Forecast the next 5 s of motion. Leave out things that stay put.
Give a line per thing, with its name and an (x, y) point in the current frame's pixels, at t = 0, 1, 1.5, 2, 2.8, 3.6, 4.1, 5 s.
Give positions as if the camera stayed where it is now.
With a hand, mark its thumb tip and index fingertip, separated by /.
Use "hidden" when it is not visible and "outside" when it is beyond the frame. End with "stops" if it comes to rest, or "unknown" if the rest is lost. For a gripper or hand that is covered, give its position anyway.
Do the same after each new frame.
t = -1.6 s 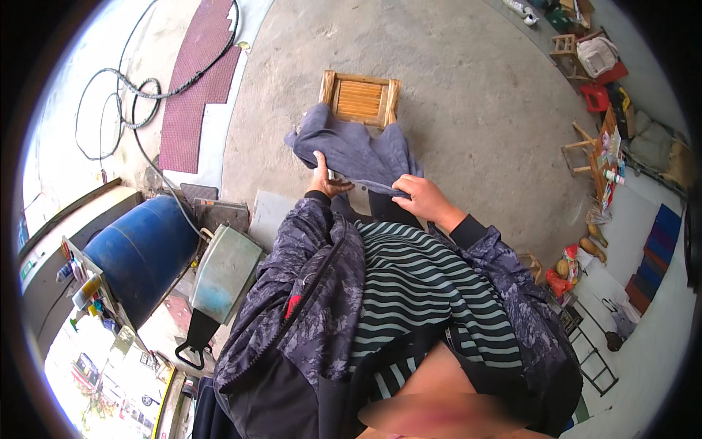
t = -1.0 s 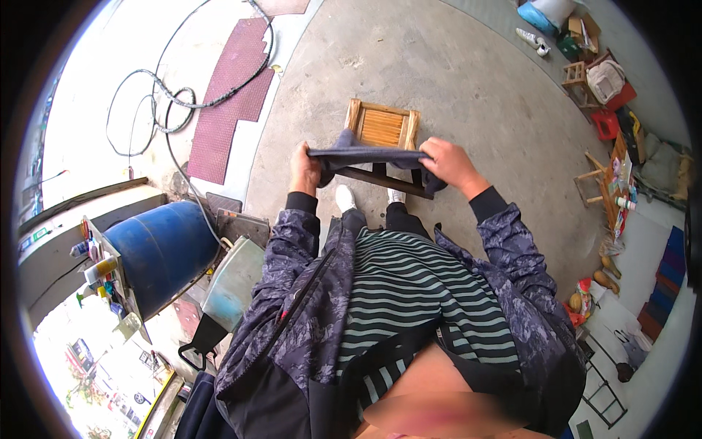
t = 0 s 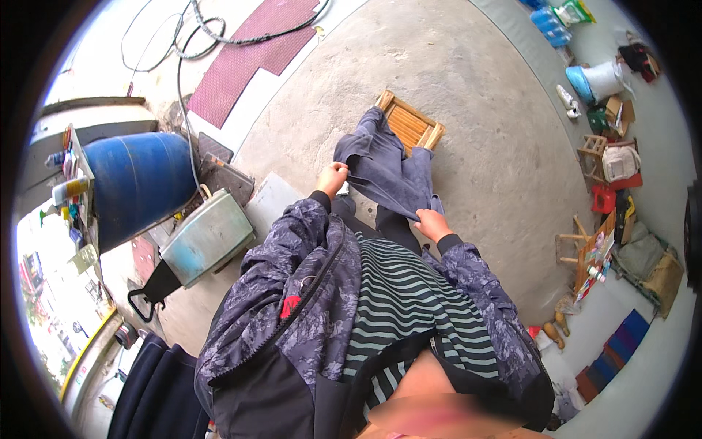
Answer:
grey-blue cloth: (386, 170) (351, 154) hidden hidden hidden hidden hidden hidden
left hand: (344, 168)/(345, 166) (323, 289)/(328, 284) (319, 341)/(321, 336) (293, 384)/(292, 377) (248, 404)/(249, 395) (197, 405)/(198, 400) (180, 401)/(179, 397) (149, 390)/(149, 388)
right hand: (416, 224)/(420, 218) (359, 181)/(358, 173) (316, 318)/(308, 314) (309, 358)/(304, 355) (239, 390)/(238, 388) (206, 392)/(205, 388) (175, 392)/(174, 390) (148, 381)/(148, 378)

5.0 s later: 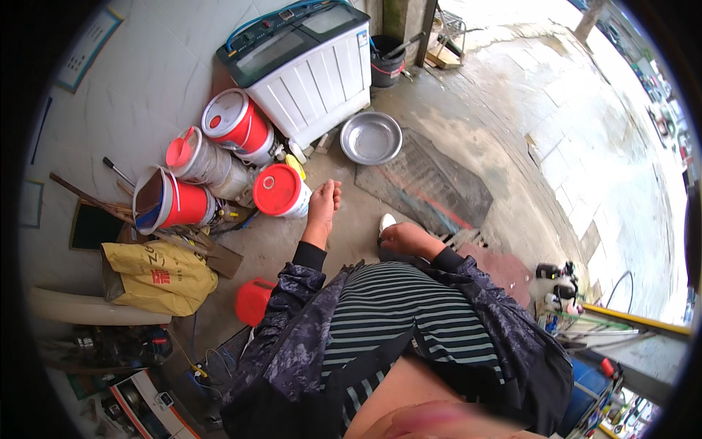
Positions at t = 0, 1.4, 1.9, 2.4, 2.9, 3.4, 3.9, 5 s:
dark translucent spin-dryer lid: (327, 22) (330, 17) outside outside outside outside outside (330, 23)
white perforated inner lid: hidden (329, 29) (329, 29) (329, 28) (321, 7) (327, 15) stops
left hand: (329, 180)/(339, 186) (322, 49)/(324, 35) outside (342, 30)/(338, 29) outside (330, 17)/(326, 15) (330, 22)/(329, 18) (336, 36)/(338, 34)
right hand: (385, 245)/(389, 241) (362, 44)/(361, 44) (352, 41)/(352, 42) (357, 45)/(357, 46) (362, 46)/(362, 47) (356, 48)/(356, 48) (353, 47)/(354, 48) (344, 42)/(343, 44)

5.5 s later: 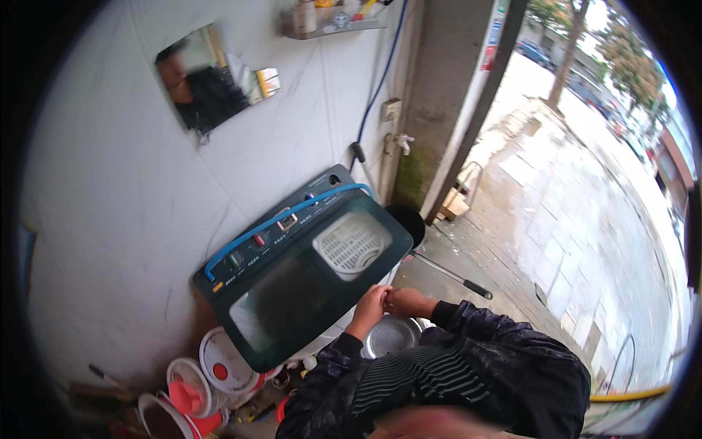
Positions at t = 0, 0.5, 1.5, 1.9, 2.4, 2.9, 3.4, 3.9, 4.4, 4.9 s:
left hand: (384, 294)/(387, 289) (428, 349)/(427, 364) outside outside unknown
right hand: (390, 310)/(392, 310) (391, 370)/(388, 366) outside outside outside unknown

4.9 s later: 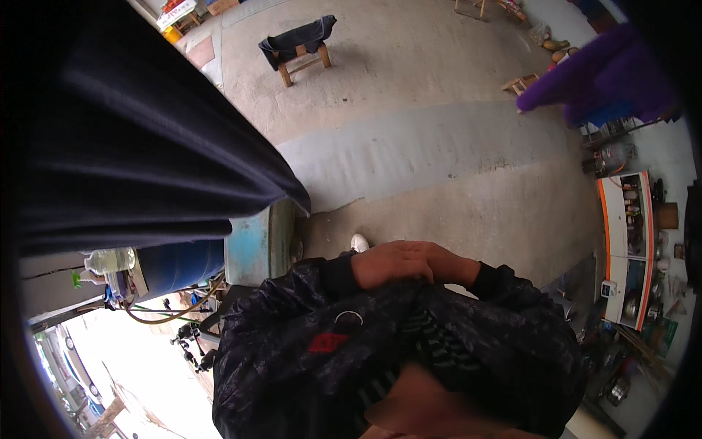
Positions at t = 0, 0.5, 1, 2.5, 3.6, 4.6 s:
purple towel: (620, 88) (620, 88) (620, 88) (620, 88) (637, 89) (624, 91)
left hand: (417, 281)/(429, 279) (407, 143)/(412, 142) (358, 69)/(354, 71) (539, 58)/(524, 67) unknown
right hand: (407, 270)/(397, 262) (373, 155)/(365, 159) (317, 75)/(315, 80) (344, 74)/(349, 73) (409, 65)/(408, 64) (412, 67)/(410, 67)

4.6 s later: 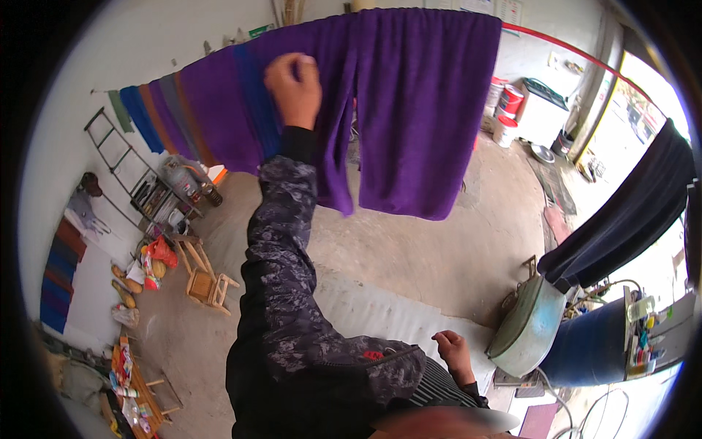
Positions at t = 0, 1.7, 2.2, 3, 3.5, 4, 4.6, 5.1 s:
purple towel: (331, 115) hidden hidden (378, 110) (363, 96) (442, 138) hidden hidden
right hand: (438, 336)/(433, 341) (446, 339)/(442, 339) (455, 342)/(451, 343) (453, 347)/(449, 350) (426, 336)/(426, 336) (442, 355)/(438, 355) outside outside

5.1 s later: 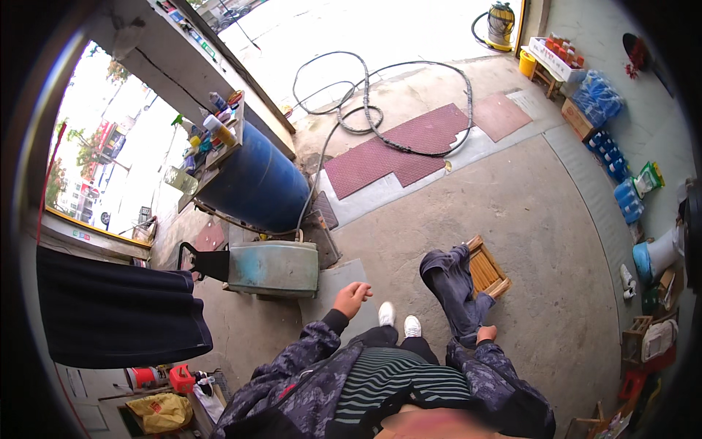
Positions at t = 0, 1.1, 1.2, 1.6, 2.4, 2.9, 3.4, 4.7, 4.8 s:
grey-blue cloth: (455, 291) (478, 269) (480, 269) (506, 248) (489, 212) (520, 200) (530, 203) (533, 194) (531, 191)
left hand: (365, 286)/(369, 288) (438, 268)/(428, 259) (436, 265)/(428, 258) (463, 226)/(457, 225) (443, 223)/(437, 224) (483, 202)/(478, 197) (511, 223)/(500, 220) (502, 191)/(510, 194) (497, 195)/(505, 195)
right hand: (485, 329)/(487, 328) (480, 332)/(470, 338) (479, 330)/(471, 336) (520, 298)/(516, 304) (518, 253)/(519, 259) (511, 222)/(511, 229) (511, 207)/(508, 215) (516, 191)/(510, 200) (523, 186)/(513, 195)

